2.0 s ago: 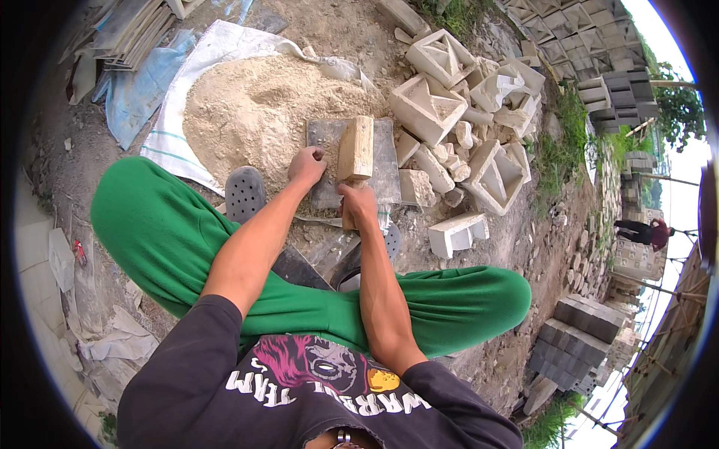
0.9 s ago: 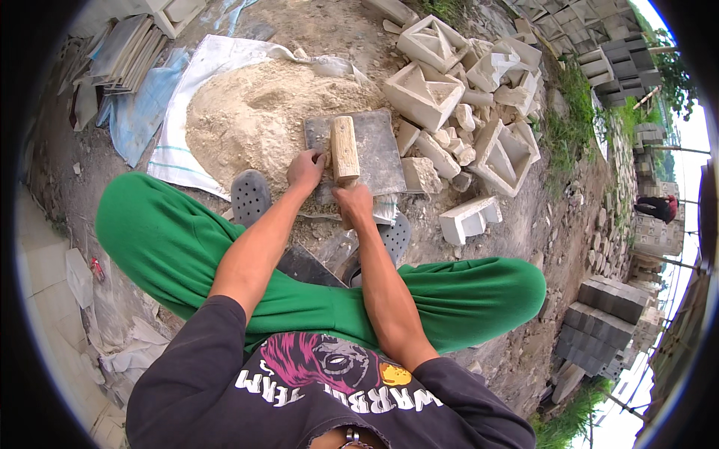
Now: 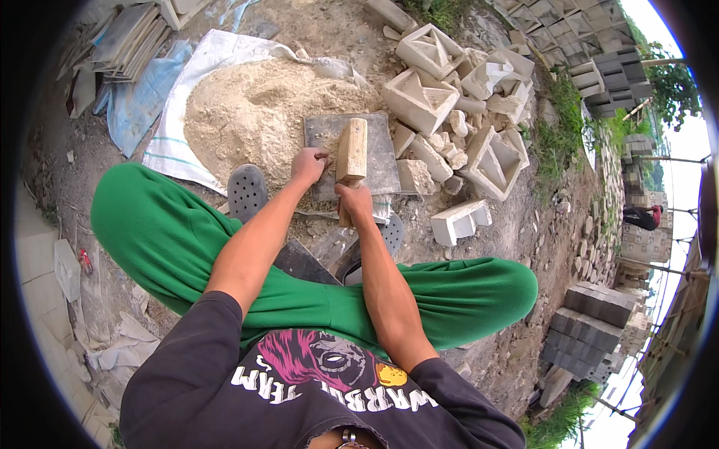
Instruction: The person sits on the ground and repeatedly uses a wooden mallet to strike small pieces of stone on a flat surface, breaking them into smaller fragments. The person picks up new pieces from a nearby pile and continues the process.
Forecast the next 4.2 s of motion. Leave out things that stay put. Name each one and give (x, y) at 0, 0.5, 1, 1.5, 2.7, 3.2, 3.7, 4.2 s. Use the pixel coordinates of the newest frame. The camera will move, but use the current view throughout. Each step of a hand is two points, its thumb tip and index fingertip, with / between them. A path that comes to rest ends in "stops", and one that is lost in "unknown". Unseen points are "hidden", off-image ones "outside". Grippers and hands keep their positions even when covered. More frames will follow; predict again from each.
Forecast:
wooden mallet: (352, 153) (353, 153) (350, 154) (348, 150) (354, 150) (347, 157) (318, 157) (318, 166)
left hand: (328, 158)/(325, 153) (328, 156)/(325, 152) (329, 157)/(328, 153) (328, 158)/(326, 154) (326, 157)/(322, 151) (302, 143)/(300, 141) (296, 163)/(297, 164) (292, 165)/(286, 167)
right hand: (337, 188)/(341, 193) (338, 188)/(344, 194) (340, 189)/(346, 193) (341, 191)/(349, 193) (340, 187)/(345, 192) (337, 196)/(345, 199) (322, 197)/(332, 191) (326, 205)/(337, 201)

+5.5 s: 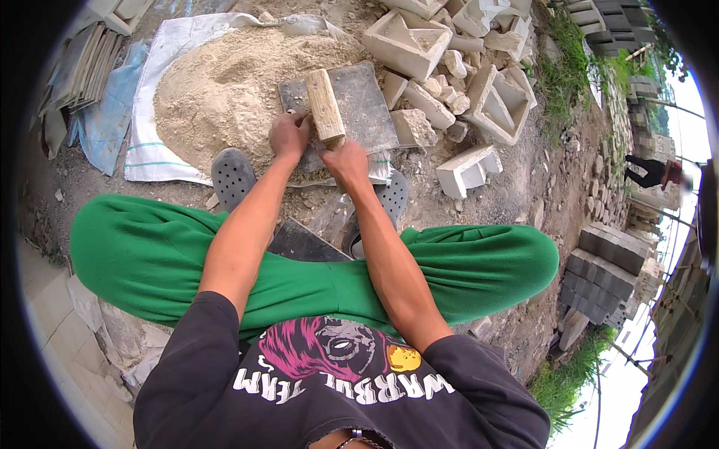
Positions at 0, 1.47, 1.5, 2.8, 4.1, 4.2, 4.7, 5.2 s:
wooden mallet: (325, 108) (341, 87) (340, 87) (340, 88) (336, 91) (336, 93) (338, 95) (322, 112)
left hand: (309, 117)/(305, 118) (307, 120)/(305, 121) (308, 120)/(305, 121) (313, 119)/(309, 120) (311, 118)/(309, 118) (311, 119)/(310, 117) (314, 118)/(313, 117) (292, 109)/(286, 100)
right hand: (322, 150)/(333, 154) (327, 134)/(332, 142) (327, 131)/(332, 140) (328, 137)/(335, 140) (325, 137)/(332, 144) (320, 138)/(327, 144) (329, 142)/(336, 147) (319, 152)/(331, 155)

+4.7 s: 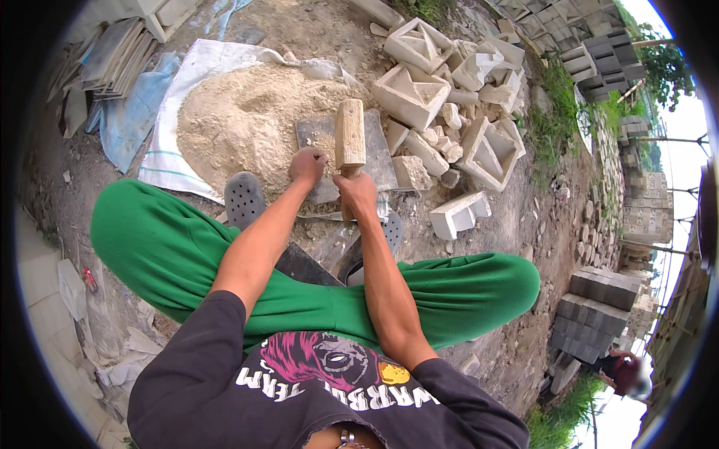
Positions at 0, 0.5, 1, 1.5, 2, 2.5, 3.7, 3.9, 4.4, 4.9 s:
wooden mallet: (349, 137) (333, 150) (333, 154) (364, 145) (333, 150) (337, 153) (356, 145) (356, 151) (353, 157) (378, 154)
left hand: (324, 156)/(323, 156) (305, 145)/(300, 137) (308, 152)/(310, 143) (323, 158)/(323, 156) (305, 152)/(304, 144) (304, 140)/(307, 124) (316, 182)/(312, 163) (320, 176)/(317, 159) (321, 188)/(311, 166) (329, 200)/(322, 176)
right hand: (337, 178)/(343, 184) (327, 187)/(337, 191) (329, 193)/(338, 199) (348, 184)/(351, 192) (324, 191)/(332, 197) (328, 192)/(335, 197) (339, 182)/(343, 188) (340, 189)/(346, 195) (340, 194)/(345, 201) (358, 186)/(358, 195)

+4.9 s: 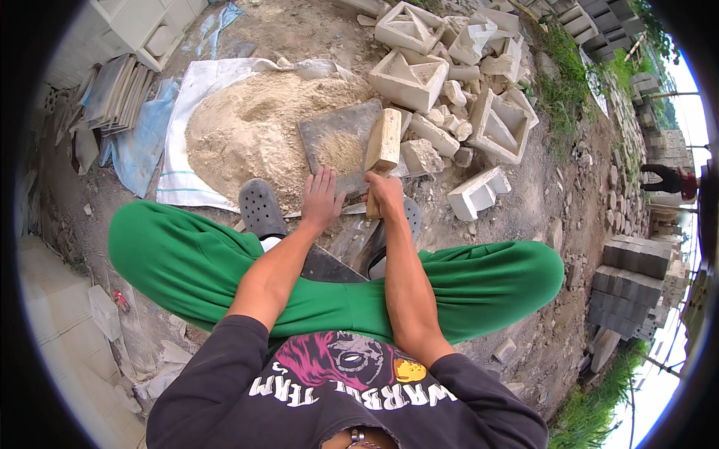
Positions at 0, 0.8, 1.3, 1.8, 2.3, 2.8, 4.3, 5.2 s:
wooden mallet: (383, 143) (346, 146) (352, 149) (362, 149) (347, 152) (334, 154) (381, 161) (336, 154)
gray square tile: (351, 147) (351, 147) (351, 147) (351, 147) (351, 147) (349, 149) (357, 142) (301, 112)
left hand: (342, 195)/(332, 172) (320, 162)/(312, 141) (327, 168)/(320, 152) (336, 167)/(333, 150) (317, 170)/(313, 158) (309, 173)/(309, 168) (322, 150)/(329, 169) (270, 131)/(276, 134)
right hand: (367, 177)/(370, 186) (339, 185)/(347, 189) (346, 187)/(355, 192) (358, 187)/(366, 191) (346, 191)/(356, 195) (334, 192)/(340, 194) (368, 202)/(373, 206) (331, 191)/(341, 184)

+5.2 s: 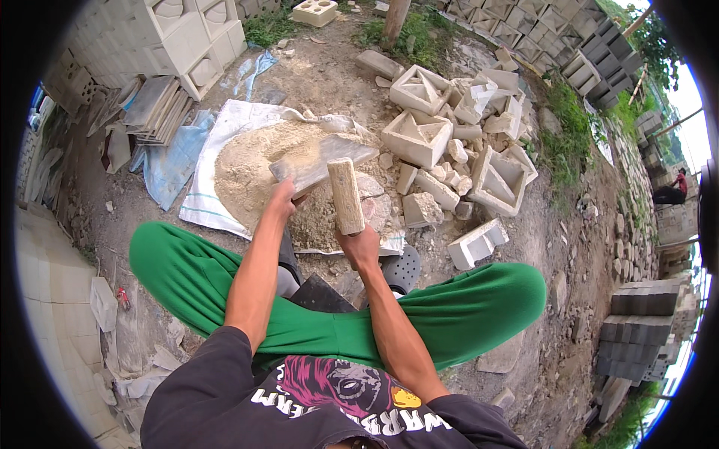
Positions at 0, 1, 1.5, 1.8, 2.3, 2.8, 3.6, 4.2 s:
wooden mallet: (346, 199) (364, 200) (359, 207) (363, 204) (354, 217) (346, 224) stops
gray square tile: (320, 161) (342, 183) (350, 204) stops
left hand: (292, 174)/(297, 177) (320, 194)/(312, 204) (322, 217)/(311, 225) (311, 200)/(306, 203) (414, 190)/(413, 180) (417, 188)/(423, 177) (418, 182)/(418, 181) (436, 184)/(438, 173)
right hand: (339, 231)/(349, 226) (349, 231)/(353, 238) (347, 239)/(353, 246) (351, 235)/(359, 240) (339, 237)/(348, 243) (330, 232)/(336, 241) stops

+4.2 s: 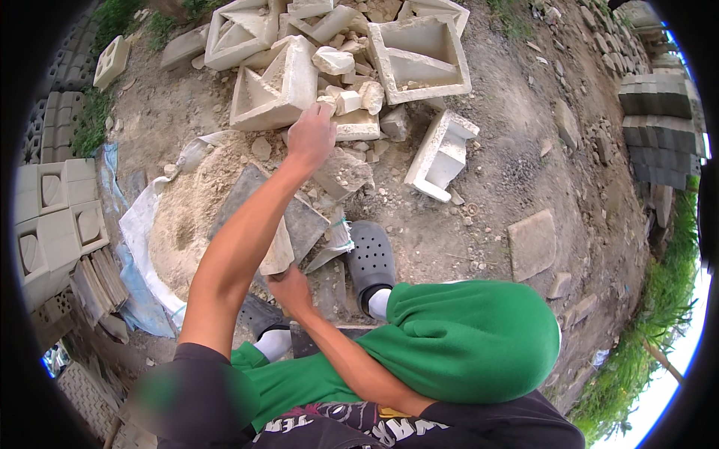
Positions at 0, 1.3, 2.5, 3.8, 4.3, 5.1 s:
wooden mallet: (277, 247) (282, 221) (261, 213) (266, 208) (260, 206) (306, 234)
small cream stone chunk: (326, 103) (241, 220) (255, 229) (254, 227) (256, 234) hidden
left hand: (335, 126)/(327, 109) (240, 230)/(233, 222) (258, 231)/(254, 228) (252, 230)/(241, 222) (267, 242)/(249, 233) (283, 222)/(280, 223)
right hand: (268, 272)/(282, 266) (281, 261)/(296, 253) (285, 248)/(296, 239) (284, 258)/(295, 248) (278, 259)/(293, 240) (348, 261)/(353, 241)

